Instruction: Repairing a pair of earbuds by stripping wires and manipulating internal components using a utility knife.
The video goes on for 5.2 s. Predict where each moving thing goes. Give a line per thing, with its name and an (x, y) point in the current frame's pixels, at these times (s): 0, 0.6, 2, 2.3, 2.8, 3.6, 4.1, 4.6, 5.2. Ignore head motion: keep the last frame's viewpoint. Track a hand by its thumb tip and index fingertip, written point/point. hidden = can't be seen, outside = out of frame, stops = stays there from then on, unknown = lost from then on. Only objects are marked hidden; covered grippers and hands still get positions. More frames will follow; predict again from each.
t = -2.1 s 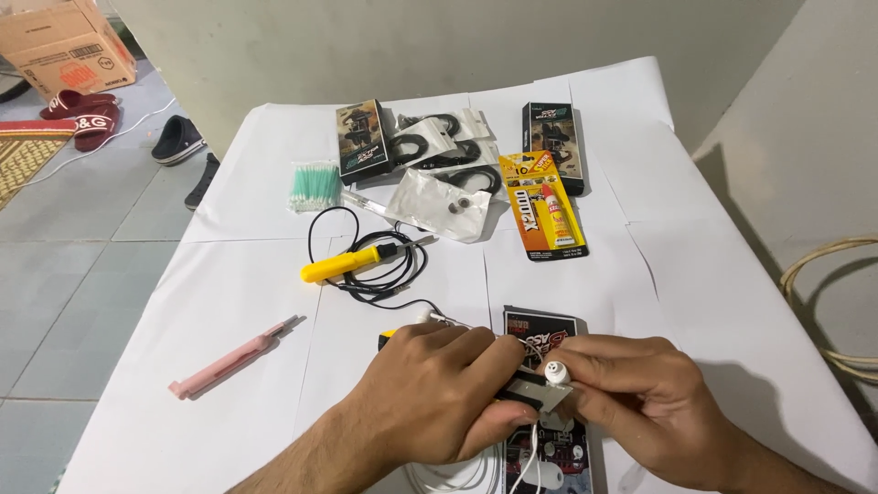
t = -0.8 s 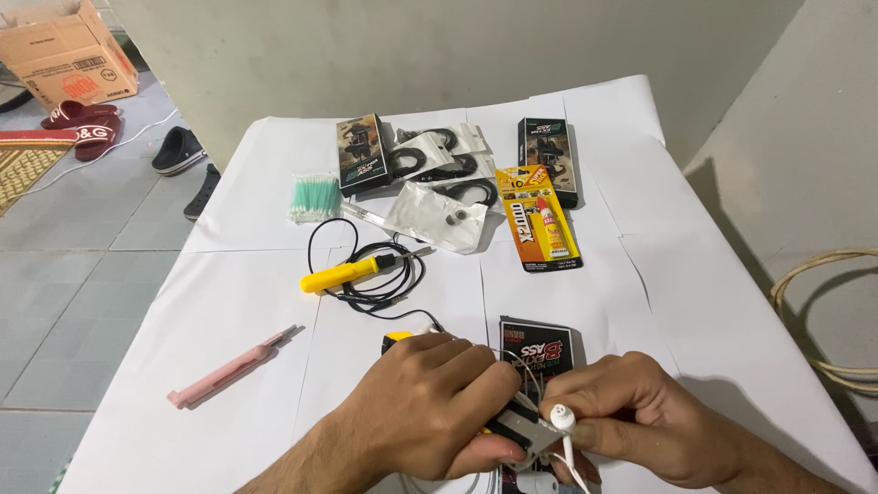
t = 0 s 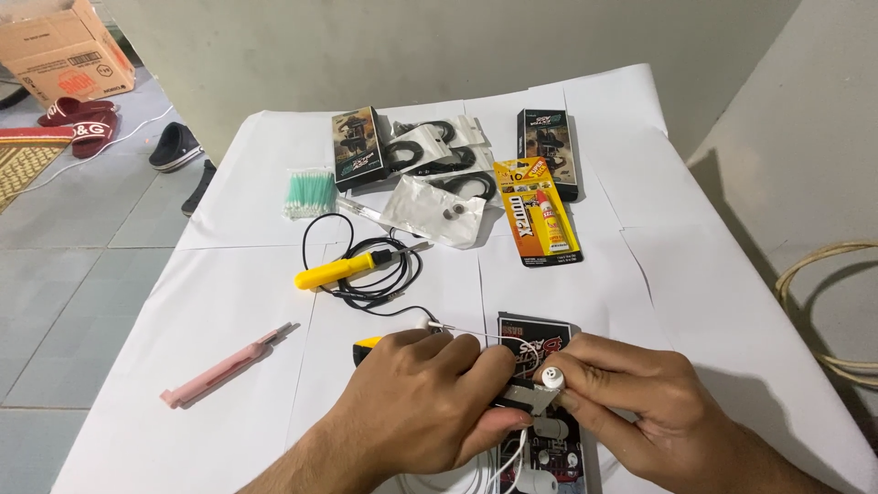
yellow and black utility knife: (460, 380) (456, 376) (464, 370) (444, 354) (437, 335) (433, 317) (432, 323) (449, 367) (461, 369)
white wired earbuds: (551, 377) (549, 368) (544, 342) (528, 365) (520, 362) (512, 341) (515, 343) (527, 337) (536, 350)
left hand: (532, 406)/(490, 378) (535, 400)/(490, 367) (526, 409)/(493, 348) (514, 372)/(519, 354) (510, 364)/(506, 361) (500, 336)/(506, 341) (493, 333)/(504, 326) (472, 372)/(477, 366) (506, 382)/(488, 375)
right hand: (571, 409)/(538, 372) (571, 391)/(546, 360) (563, 372)/(552, 331) (541, 389)/(522, 367) (522, 382)/(498, 374) (523, 362)/(489, 352) (528, 363)/(491, 345) (537, 355)/(501, 346) (548, 370)/(516, 353)

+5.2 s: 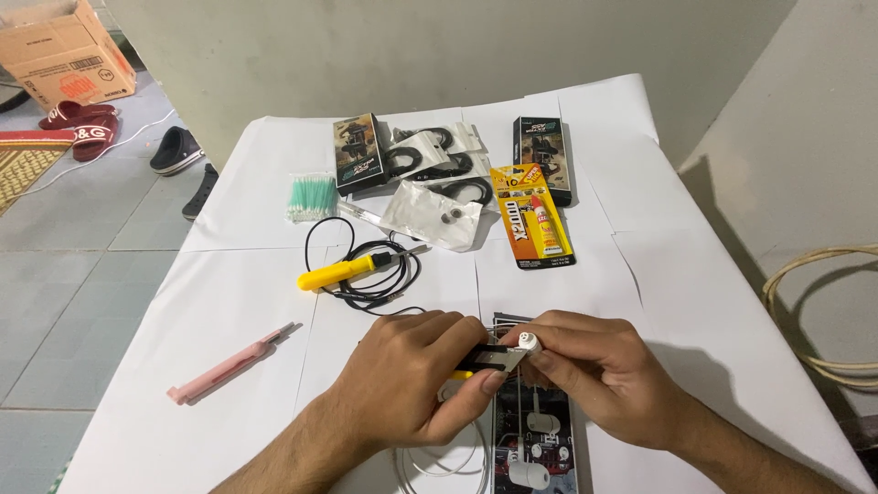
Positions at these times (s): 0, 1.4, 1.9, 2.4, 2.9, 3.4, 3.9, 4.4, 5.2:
white wired earbuds: (527, 343) (532, 345) (534, 345) (527, 353) (529, 358) (531, 362) (534, 367) (536, 372) (532, 359)
left hand: (497, 370)/(481, 365) (497, 371)/(482, 364) (510, 370)/(476, 353) (519, 377)/(484, 353) (524, 386)/(478, 362) (524, 387)/(482, 360) (518, 393)/(488, 360) (513, 395)/(477, 372) (523, 386)/(479, 359)
right hand: (538, 362)/(508, 346) (540, 364)/(512, 349) (545, 369)/(519, 347) (544, 380)/(517, 349) (545, 380)/(527, 344) (547, 384)/(524, 346) (551, 393)/(521, 357) (550, 396)/(522, 367) (545, 381)/(527, 345)

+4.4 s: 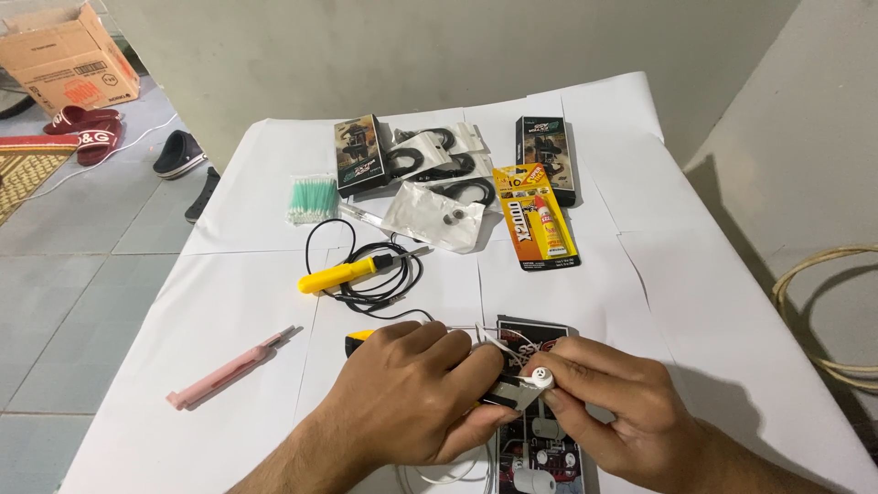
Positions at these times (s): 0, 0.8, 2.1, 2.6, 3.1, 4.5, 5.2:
yellow and black utility knife: (450, 373) (447, 374) (463, 383) (460, 383) (456, 377) (466, 391) (459, 381)
white wired earbuds: (540, 379) (536, 365) (545, 392) (541, 396) (539, 386) (558, 419) (546, 393)
left hand: (516, 404)/(480, 378) (526, 394)/(482, 366) (515, 412)/(486, 389) (506, 412)/(489, 395) (512, 405)/(491, 383) (515, 430)/(498, 404) (514, 413)/(490, 392)
right hand: (554, 402)/(526, 374) (549, 387)/(531, 351) (553, 411)/(515, 401) (545, 417)/(520, 423) (552, 407)/(515, 387) (561, 436)/(540, 446) (555, 414)/(537, 427)

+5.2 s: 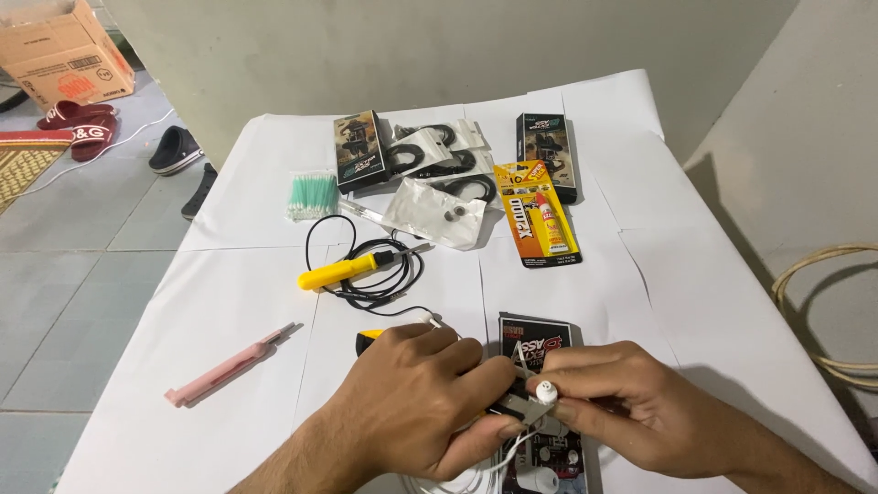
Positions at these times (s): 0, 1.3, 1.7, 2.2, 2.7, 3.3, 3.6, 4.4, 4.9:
yellow and black utility knife: (460, 380) (445, 370) (446, 362) (460, 384) (466, 388) (450, 375) (449, 375) (472, 397) (455, 361)
white wired earbuds: (546, 392) (532, 362) (530, 354) (542, 394) (550, 403) (542, 379) (540, 377) (542, 384) (526, 377)
left hand: (515, 412)/(490, 392) (520, 385)/(481, 366) (518, 379)/(486, 349) (521, 419)/(491, 394) (519, 422)/(497, 397) (515, 397)/(482, 384) (520, 399)/(484, 381) (501, 410)/(496, 398) (514, 385)/(517, 369)
right hand: (554, 413)/(537, 426) (550, 384)/(528, 355) (551, 379)/(529, 346) (565, 421)/(522, 393) (563, 430)/(525, 413) (558, 401)/(537, 373) (558, 402)/(535, 372) (561, 411)/(535, 412) (533, 390)/(516, 404)

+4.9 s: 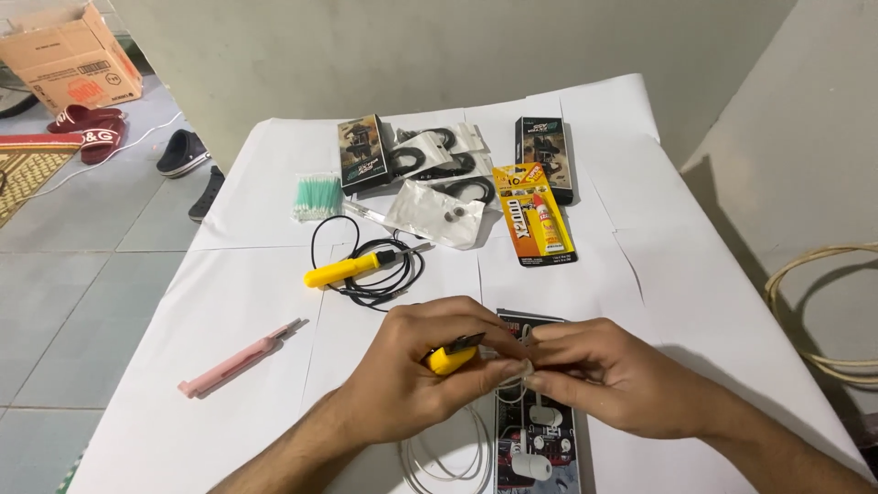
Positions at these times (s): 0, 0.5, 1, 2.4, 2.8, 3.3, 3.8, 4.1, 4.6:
yellow and black utility knife: (451, 355) (447, 323) (464, 369) (445, 367) (458, 394) (459, 383) stops
white wired earbuds: (523, 370) (515, 339) (517, 365) (509, 363) (522, 400) (527, 384) stops
left hand: (510, 379)/(513, 363) (507, 339)/(503, 329) (498, 377)/(498, 373) (490, 368)/(493, 370) (488, 404)/(505, 391) (496, 394)/(489, 385) (494, 412)/(482, 395) (502, 406)/(477, 388) (505, 410)/(480, 388)
right hand: (530, 383)/(514, 397) (512, 356)/(491, 353) (519, 387)/(510, 383) (522, 387)/(506, 354) (535, 433)/(518, 409) (539, 404)/(520, 389) (541, 411)/(513, 384) (542, 407)/(515, 375) (541, 404)/(513, 371)

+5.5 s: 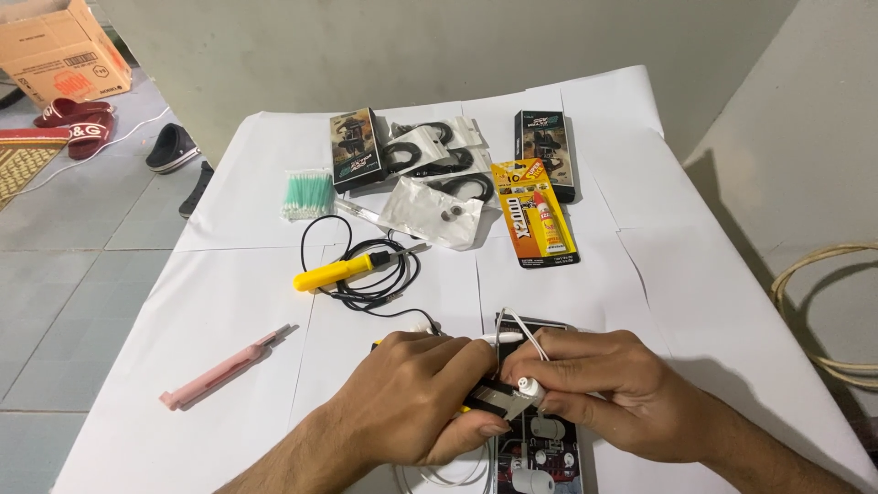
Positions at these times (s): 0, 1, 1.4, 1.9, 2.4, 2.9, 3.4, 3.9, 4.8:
yellow and black utility knife: (464, 387) (461, 386) (453, 381) (454, 383) (450, 369) (451, 369) (451, 340) (464, 308) (498, 279)
white wired earbuds: (530, 388) (527, 384) (529, 377) (526, 380) (515, 360) (519, 354) (520, 327) (523, 305) (533, 255)
left hand: (504, 414)/(483, 382) (510, 415)/(482, 381) (516, 412)/(477, 377) (520, 415)/(482, 376) (507, 387)/(475, 365) (518, 385)/(473, 365) (492, 353)/(474, 331) (522, 326)/(521, 320) (543, 269)/(540, 278)
right hand: (541, 410)/(503, 377) (539, 400)/(502, 376) (538, 398)/(513, 367) (540, 402)/(515, 368) (532, 387)/(502, 351) (541, 391)/(517, 338) (526, 357)/(513, 323) (533, 320)/(527, 295) (492, 369)/(512, 319)

